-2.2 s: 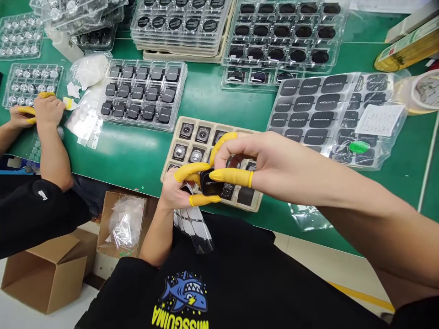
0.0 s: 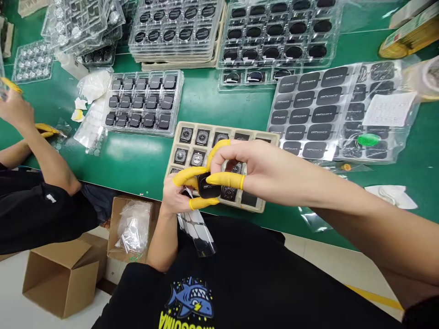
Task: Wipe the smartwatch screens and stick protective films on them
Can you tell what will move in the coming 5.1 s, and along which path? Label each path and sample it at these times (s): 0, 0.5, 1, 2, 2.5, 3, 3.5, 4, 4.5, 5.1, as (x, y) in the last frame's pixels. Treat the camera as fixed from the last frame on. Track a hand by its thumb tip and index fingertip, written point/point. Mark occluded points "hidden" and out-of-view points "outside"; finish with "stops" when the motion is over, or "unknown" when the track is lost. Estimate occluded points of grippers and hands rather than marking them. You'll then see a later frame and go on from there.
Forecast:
black smartwatch body: (209, 186) (209, 186) (208, 185) (208, 185) (207, 184) (211, 181) (212, 184) (215, 183) (218, 189) (221, 196)
black protective film with logo: (209, 186) (209, 185) (209, 185) (209, 184) (207, 184) (211, 179) (212, 184) (215, 183) (218, 189) (221, 196)
clear film backing strip: (198, 232) (198, 232) (198, 232) (199, 232) (199, 233) (202, 232) (201, 234) (200, 232) (201, 237) (200, 251)
left hand: (223, 210)/(209, 172) (224, 210)/(210, 169) (223, 209)/(210, 169) (223, 207)/(209, 170) (218, 204)/(206, 169) (219, 206)/(210, 173) (221, 204)/(213, 178) (222, 200)/(212, 172) (226, 206)/(217, 178) (225, 215)/(215, 181)
right hand: (211, 182)/(217, 182) (211, 181)/(218, 182) (211, 181)/(218, 182) (214, 178)/(217, 181) (209, 170)/(209, 165) (197, 198)/(208, 187) (200, 179)/(212, 190) (198, 171)/(210, 186) (203, 180)/(214, 195) (217, 202)/(222, 193)

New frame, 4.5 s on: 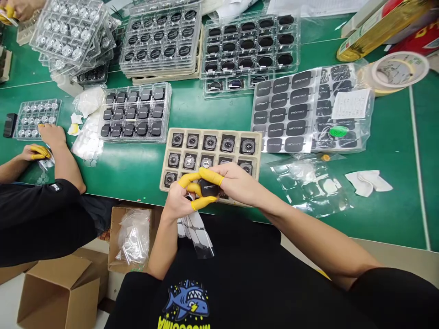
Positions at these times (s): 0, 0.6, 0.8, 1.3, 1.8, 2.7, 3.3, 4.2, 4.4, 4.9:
black smartwatch body: (209, 186) (210, 192) (210, 194) (244, 189) (241, 191) hidden hidden hidden hidden hidden
black smartwatch body: (222, 190) (222, 190) (222, 190) (222, 190) (222, 190) (225, 184) (199, 178) (202, 182) (201, 183) (203, 186)
black protective film with logo: (209, 186) (210, 192) (210, 193) (244, 189) (241, 191) hidden hidden hidden hidden hidden
clear film backing strip: (197, 234) (197, 248) (197, 250) (187, 242) (180, 229) (189, 235) (195, 229) (188, 229) stops
left hand: (218, 202)/(208, 177) (217, 211)/(206, 180) (217, 215)/(206, 183) (190, 189)/(175, 170) (175, 177)/(159, 165) (204, 192)/(204, 179) (198, 183)/(194, 190) (209, 197)/(202, 174) (209, 196)/(199, 174) (210, 199)/(202, 180)
right hand: (192, 179)/(205, 193) (206, 197)/(212, 191) (206, 205)/(209, 192) (242, 183)/(241, 182) (246, 183)/(242, 185) (224, 184)/(223, 177) (201, 178)/(201, 174) (204, 176)/(198, 176) (208, 179)/(198, 174) (204, 182)/(206, 181)

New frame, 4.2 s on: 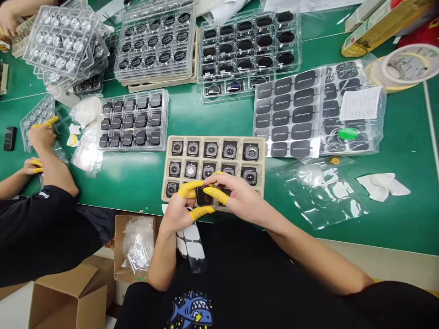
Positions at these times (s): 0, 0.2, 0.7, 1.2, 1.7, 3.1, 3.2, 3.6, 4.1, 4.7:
black smartwatch body: (204, 196) (204, 196) (206, 199) (187, 197) (182, 189) (202, 210) (201, 208) (200, 206) (196, 203) (192, 203)
clear film backing strip: (192, 247) (195, 245) (192, 246) (189, 242) (195, 241) (194, 251) (193, 251) (191, 251) (184, 253) (180, 253)
white wiping cloth: (383, 186) (383, 186) (383, 186) (383, 186) (383, 186) (197, 205) (196, 197) (192, 196) (206, 193) (203, 186)
left hand: (213, 212)/(205, 186) (213, 211)/(201, 186) (214, 213)/(204, 191) (200, 206)/(184, 185) (197, 198)/(173, 177) (213, 236)/(206, 197) (212, 235)/(204, 199) (210, 226)/(200, 195) (207, 228)/(198, 190) (199, 225)/(191, 189)
right hand: (207, 189)/(200, 188) (211, 192)/(200, 187) (207, 196)/(209, 195) (286, 179)/(289, 182) (328, 165)/(338, 162) (208, 202)/(197, 209) (208, 196)/(197, 200) (205, 199)/(188, 200) (221, 193)/(199, 197) (220, 185)/(198, 189)

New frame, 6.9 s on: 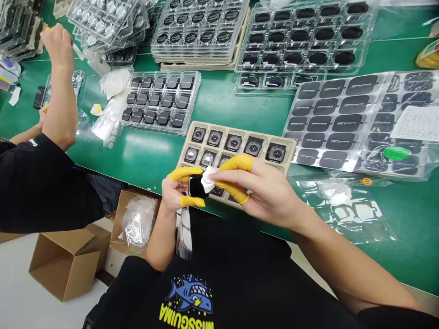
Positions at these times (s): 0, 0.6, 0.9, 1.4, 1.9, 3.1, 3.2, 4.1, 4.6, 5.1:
black smartwatch body: (198, 186) (201, 184) (206, 188) (203, 188) (208, 189) (205, 191) (205, 191) (200, 188) stops
white wiping cloth: (209, 178) (222, 181) (203, 177) (223, 187) (209, 199) (230, 171) (226, 174) (224, 191) (211, 185) (229, 181)
left hand: (201, 211)/(200, 173) (206, 210)/(202, 172) (213, 212)/(207, 177) (209, 214)/(204, 174) (216, 216)/(214, 178) (210, 218)/(206, 176) (212, 218)/(206, 177) (203, 217)/(200, 176) (210, 217)/(206, 177) (205, 218)/(202, 175)
right hand: (220, 182)/(203, 181) (238, 183)/(222, 188) (219, 178)/(205, 182) (236, 191)/(219, 193) (229, 192)/(213, 204) (240, 178)/(232, 178) (235, 182)/(227, 182) (236, 194)/(224, 199) (221, 190)/(209, 192) (239, 189)/(229, 191)

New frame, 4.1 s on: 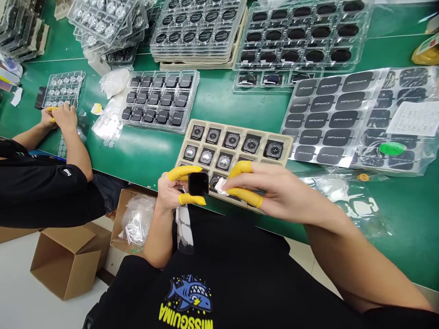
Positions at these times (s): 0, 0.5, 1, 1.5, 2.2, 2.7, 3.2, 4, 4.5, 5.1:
black smartwatch body: (198, 184) (201, 186) (199, 185) (198, 186) (202, 183) (185, 167) (189, 175) (197, 178) (201, 179) (200, 187)
black protective film with logo: hidden hidden hidden hidden hidden hidden hidden (209, 205) (221, 200) (240, 191)
clear film backing strip: (184, 229) (185, 232) (186, 232) (185, 232) (191, 230) (208, 214) (217, 219) (217, 217) (216, 216) (218, 232)
white wiping cloth: (222, 186) (207, 179) (226, 175) (212, 199) (206, 169) hidden hidden (434, 232) stops
left hand: (200, 211)/(198, 172) (208, 212)/(204, 172) (202, 212)/(200, 171) (204, 213)/(199, 172) (209, 205)/(201, 169) (201, 176)/(174, 156) (205, 181)/(178, 165) (214, 185)/(190, 166) (218, 187)/(195, 170) (217, 198)/(195, 174)
right hand: (233, 188)/(220, 194) (218, 184)/(206, 186) (235, 182)/(224, 184) (221, 201)/(212, 207) (218, 176)/(205, 176) unknown

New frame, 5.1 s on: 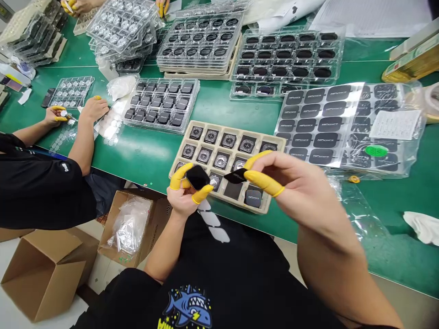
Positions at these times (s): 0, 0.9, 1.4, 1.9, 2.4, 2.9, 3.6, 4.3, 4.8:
black smartwatch body: (198, 177) (218, 196) (217, 201) (210, 190) (225, 182) (230, 190) (236, 194) (223, 193) (233, 200)
black protective film with logo: (236, 175) (230, 183) (246, 176) (426, 166) (429, 217) outside (257, 206) (267, 199) (275, 193)
clear film backing strip: (214, 222) (214, 242) (212, 249) (214, 236) (237, 225) (229, 234) (221, 232) (213, 235) (216, 240)
white wiping cloth: (423, 227) (423, 227) (423, 227) (423, 227) (432, 230) (433, 220) (256, 198) (351, 195) hidden
left hand: (214, 187)/(192, 164) (229, 226)/(216, 188) (216, 222)/(214, 183) (219, 208)/(204, 174) (236, 198)/(220, 167) (241, 213)/(226, 179) (249, 222)/(242, 189) (229, 219)/(223, 177) (237, 229)/(232, 183)
right hand: (241, 174)/(250, 178) (228, 176)/(239, 180) (247, 167)/(258, 174) outside outside (430, 219)/outside (269, 206)/(272, 203) unknown

